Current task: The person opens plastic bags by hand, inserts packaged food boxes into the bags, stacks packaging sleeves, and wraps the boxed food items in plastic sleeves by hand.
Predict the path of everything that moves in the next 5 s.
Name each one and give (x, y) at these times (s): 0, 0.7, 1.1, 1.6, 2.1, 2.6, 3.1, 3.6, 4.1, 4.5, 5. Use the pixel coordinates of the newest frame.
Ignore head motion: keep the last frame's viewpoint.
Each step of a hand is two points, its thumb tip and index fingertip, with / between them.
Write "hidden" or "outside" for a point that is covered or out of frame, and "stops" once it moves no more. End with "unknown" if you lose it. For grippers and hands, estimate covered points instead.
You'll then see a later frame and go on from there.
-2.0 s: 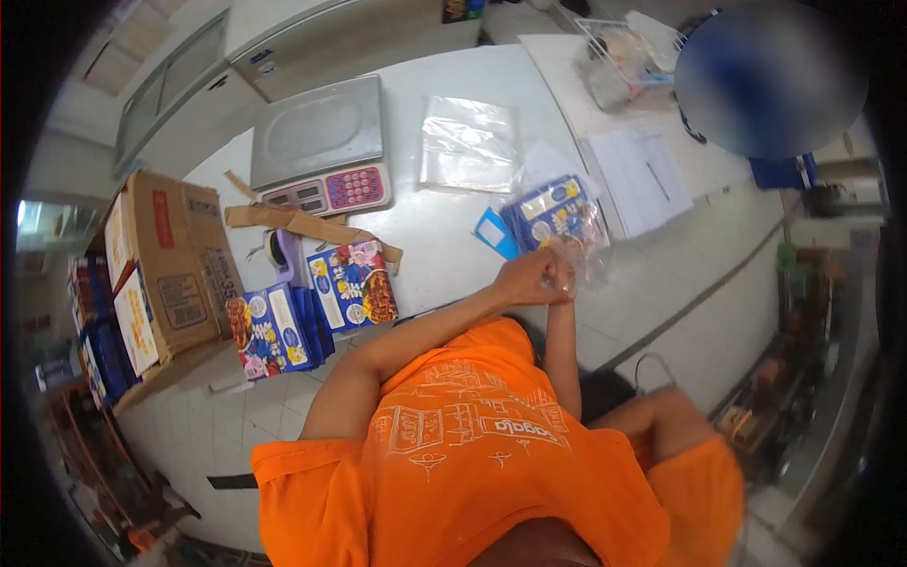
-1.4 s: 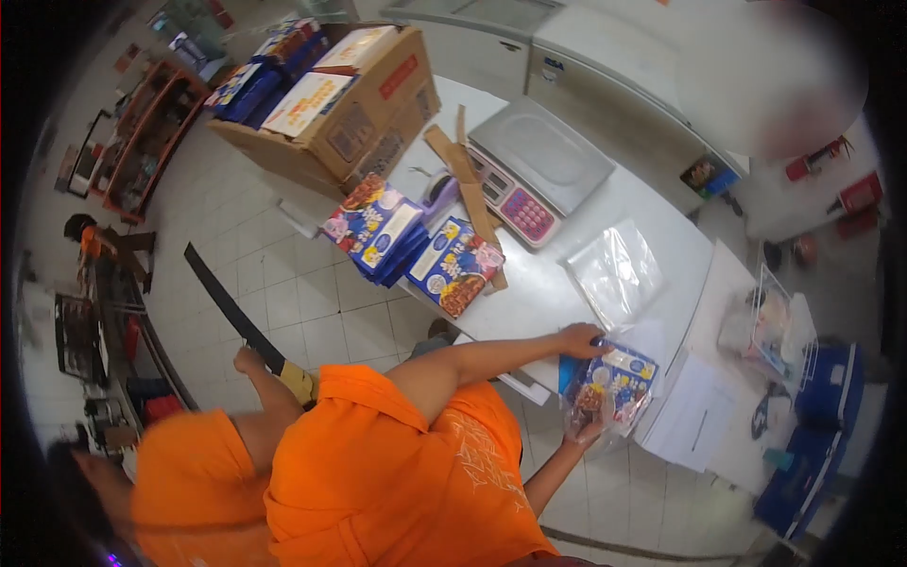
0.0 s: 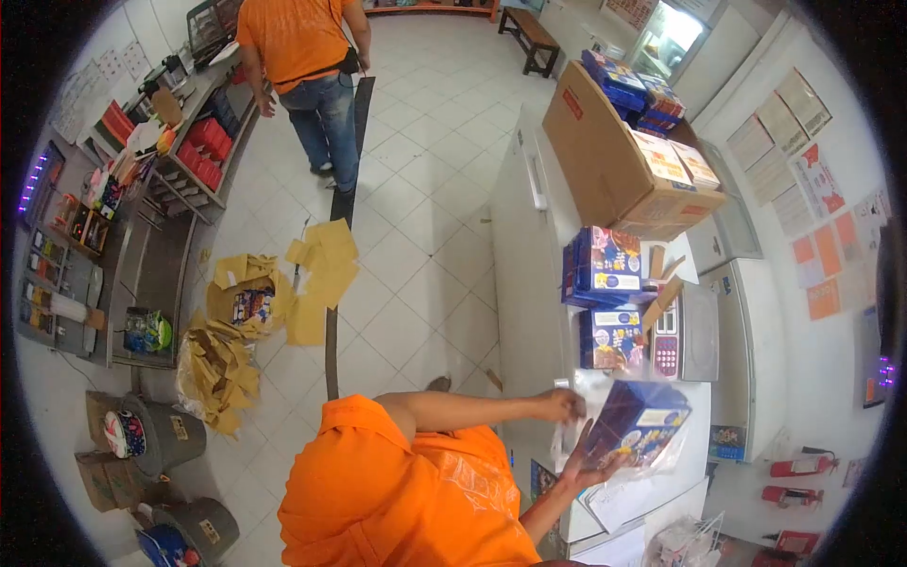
stack of blue food packaging sleeves: (638, 427) (625, 460) (623, 457) (576, 462) (621, 458) (623, 422) stops
small clear plastic bag: (632, 421) (625, 434) (625, 412) (615, 368) (520, 376) (583, 385) (626, 414) (596, 432) (689, 402) stops
left hand: (577, 417)/(581, 414) (608, 445)/(619, 411) (622, 402)/(619, 398) (619, 320)/(612, 316) (493, 376)/(496, 378) (576, 389)/(580, 391) (650, 431)/(644, 412) (632, 438)/(629, 427) (609, 387)/(608, 375) (598, 366)/(597, 362) (570, 361)/(568, 360)
right hand: (617, 451)/(622, 435) (612, 485)/(609, 468) (612, 483)/(611, 469) (584, 498)/(599, 471) (616, 484)/(616, 474) (610, 445)/(627, 445) (635, 451)/(638, 438) (615, 458)/(639, 421) (728, 469)/(734, 456) outside outside

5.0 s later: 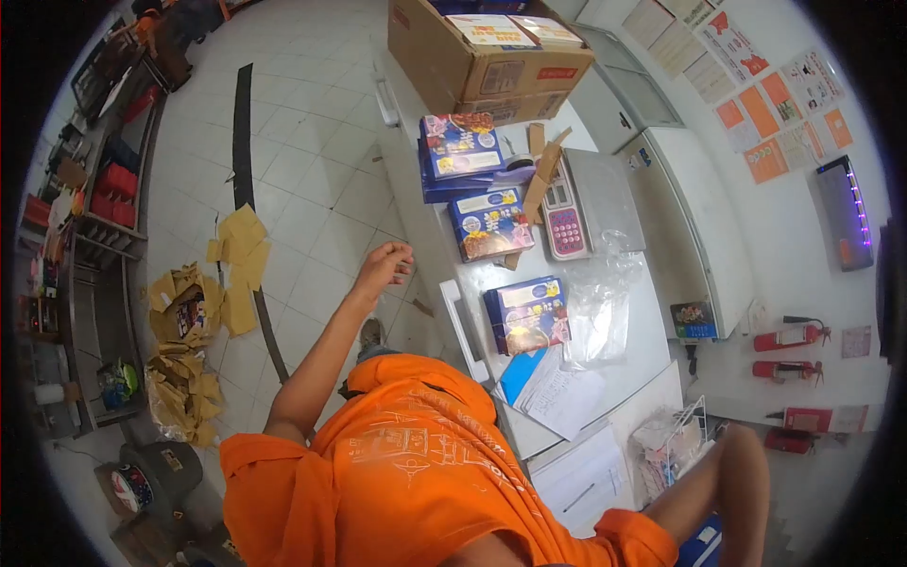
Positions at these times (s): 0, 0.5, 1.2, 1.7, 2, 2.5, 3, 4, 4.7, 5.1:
large clear plastic bag: hidden hidden hidden hidden hidden hidden hidden (222, 42) (222, 42) (277, 147)
left hand: (407, 251)/(410, 253) (415, 283)/(432, 293) (476, 290)/(479, 337) (450, 285)/(465, 305) (448, 294)/(466, 298) (375, 331)/(369, 330) (332, 338)/(326, 344) (340, 312)/(341, 312) (295, 225)/(300, 228) (253, 178)/(270, 170)
right hand: (593, 554)/(587, 537) (439, 325)/(432, 346) (477, 308)/(445, 324) (432, 352)/(427, 322) (396, 334)/(416, 316) (456, 361)/(454, 365) (462, 424)/(463, 423) (439, 342)/(438, 351) (397, 297)/(401, 301) (382, 294)/(383, 300)

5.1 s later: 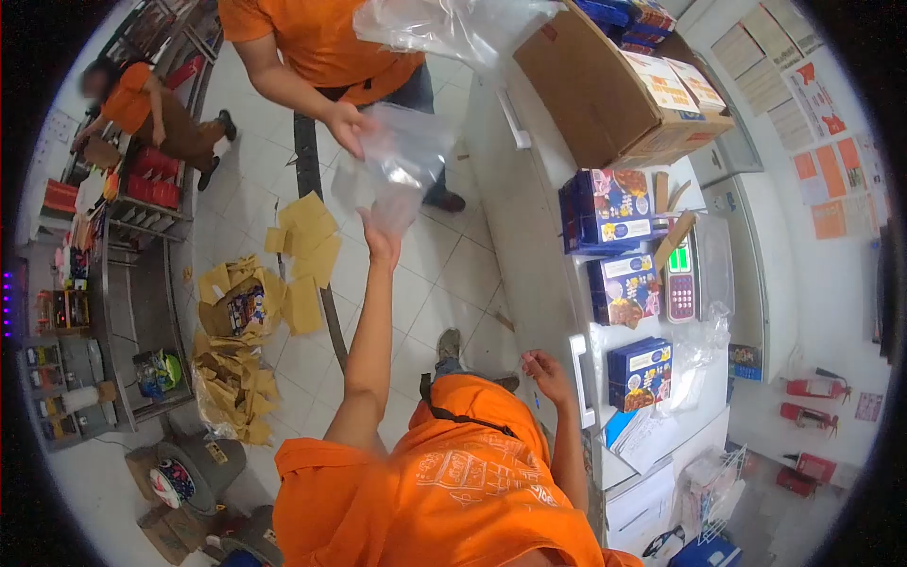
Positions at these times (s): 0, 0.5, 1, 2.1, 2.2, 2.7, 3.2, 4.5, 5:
large clear plastic bag: (397, 163) (524, 314) (614, 381) (636, 484) (638, 480) (619, 487) (565, 487) (470, 526) (478, 511)
left hand: (374, 206)/(391, 194) (526, 336)/(526, 324) (611, 369)/(609, 367) (618, 459)/(611, 456) (623, 462)/(616, 458) (621, 479)/(617, 474) (561, 509)/(562, 503) (468, 510)/(466, 506) (460, 506)/(460, 500)
right hand: (529, 358)/(524, 360) (572, 338)/(558, 330) (630, 394)/(631, 387) (665, 474)/(674, 473) (661, 473)/(673, 467) (625, 485)/(623, 480) (602, 462)/(601, 449) (466, 516)/(478, 512) (467, 519)/(464, 512)

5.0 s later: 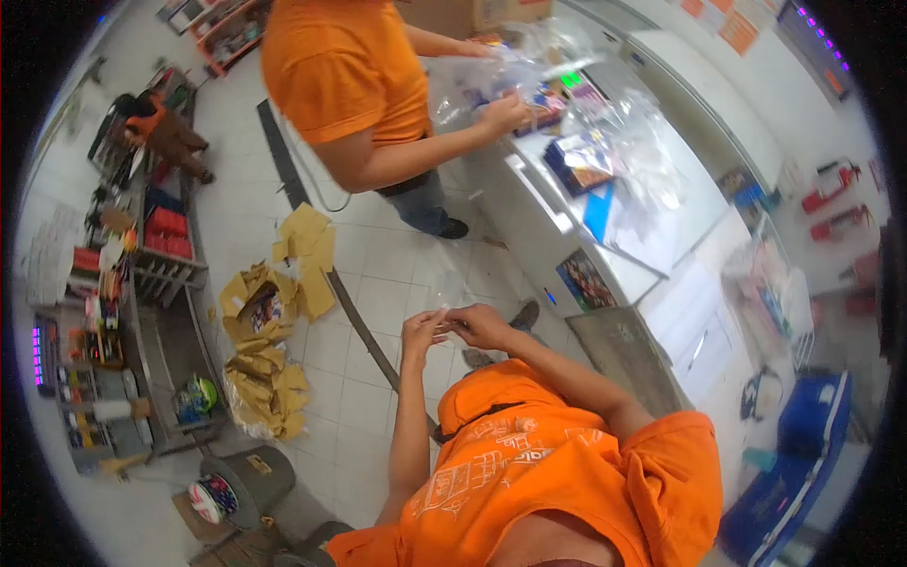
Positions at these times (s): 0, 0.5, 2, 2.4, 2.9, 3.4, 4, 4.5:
large clear plastic bag: (451, 291) (471, 297) (525, 257) (523, 234) (516, 244) (523, 281) (514, 277) (515, 258)
left hand: (442, 310)/(445, 315) (459, 307)/(464, 306) (480, 272)/(478, 270) (491, 236)/(487, 258) (477, 265)/(469, 257) (483, 290)/(481, 279) (418, 284)/(421, 285) (413, 297)/(413, 300)
right hand: (454, 328)/(450, 322) (469, 311)/(474, 314) (567, 238)/(570, 239) (561, 214)/(564, 200) (561, 218)/(555, 190) (555, 250)/(553, 252) (583, 242)/(588, 242) (599, 227)/(596, 231)

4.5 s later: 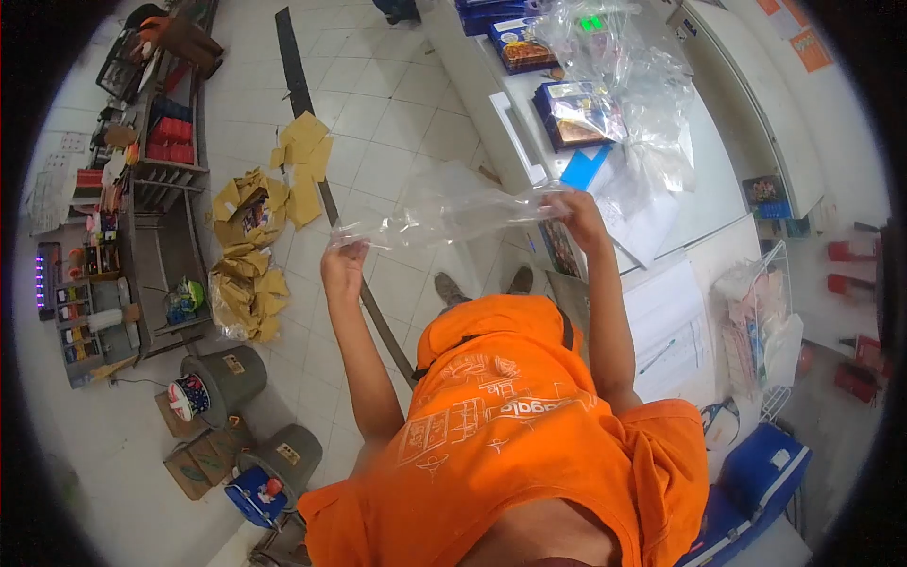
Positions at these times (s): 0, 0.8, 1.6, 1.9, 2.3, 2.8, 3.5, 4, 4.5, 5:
large clear plastic bag: (446, 213) (478, 223) (459, 203) (478, 144) (441, 151) (521, 133) (523, 128) (505, 154) (456, 224) (250, 95)
left hand: (338, 237)/(338, 240) (385, 227)/(396, 226) (426, 304)/(428, 292) (444, 380)/(457, 349) (446, 165)/(431, 148) (407, 130)/(389, 125) (427, 179)/(426, 181) (431, 185)/(425, 195) (390, 281)/(383, 282) (236, 228)/(219, 219)
right hand: (559, 195)/(555, 199) (600, 186)/(597, 177) (456, 168)/(460, 123) (474, 130)/(506, 84) (471, 140)/(504, 93) (621, 112)/(664, 85) (536, 149)/(549, 114) (478, 254)/(488, 215) (525, 241)/(522, 235) (439, 105)/(420, 82)

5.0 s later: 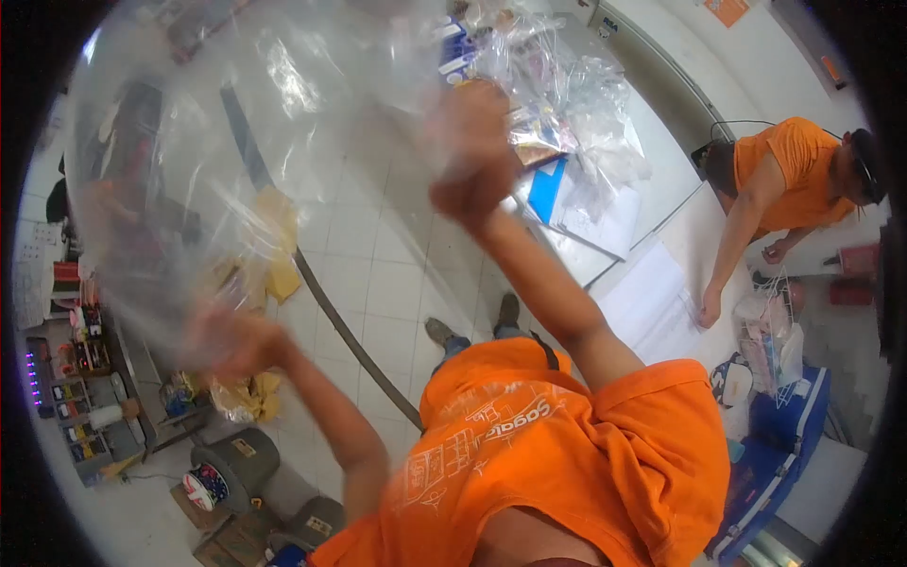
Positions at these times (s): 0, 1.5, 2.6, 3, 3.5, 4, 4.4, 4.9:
stack of blue food packaging sleeves: (536, 137) (530, 131) (503, 138) (538, 194) (541, 151) (676, 147) (663, 129) (592, 84)
large clear plastic bag: (248, 163) (385, 220) (426, 128) (445, 89) outside (636, 24) (667, 60) (639, 92)
left hand: (242, 300)/(224, 293) (342, 197)/(327, 191) (477, 139)/(474, 140) (469, 73)/(478, 82) outside/(582, 16) (689, 50)/(675, 61) (699, 63)/(691, 64) (701, 209)/(708, 184)
right hand: (433, 152)/(416, 134) (550, 120)/(552, 112) (520, 140)/(537, 141) (565, 205)/(566, 203) (580, 161)/(570, 149) (665, 170)/(701, 170) (647, 156)/(690, 132) (596, 105)/(631, 90)

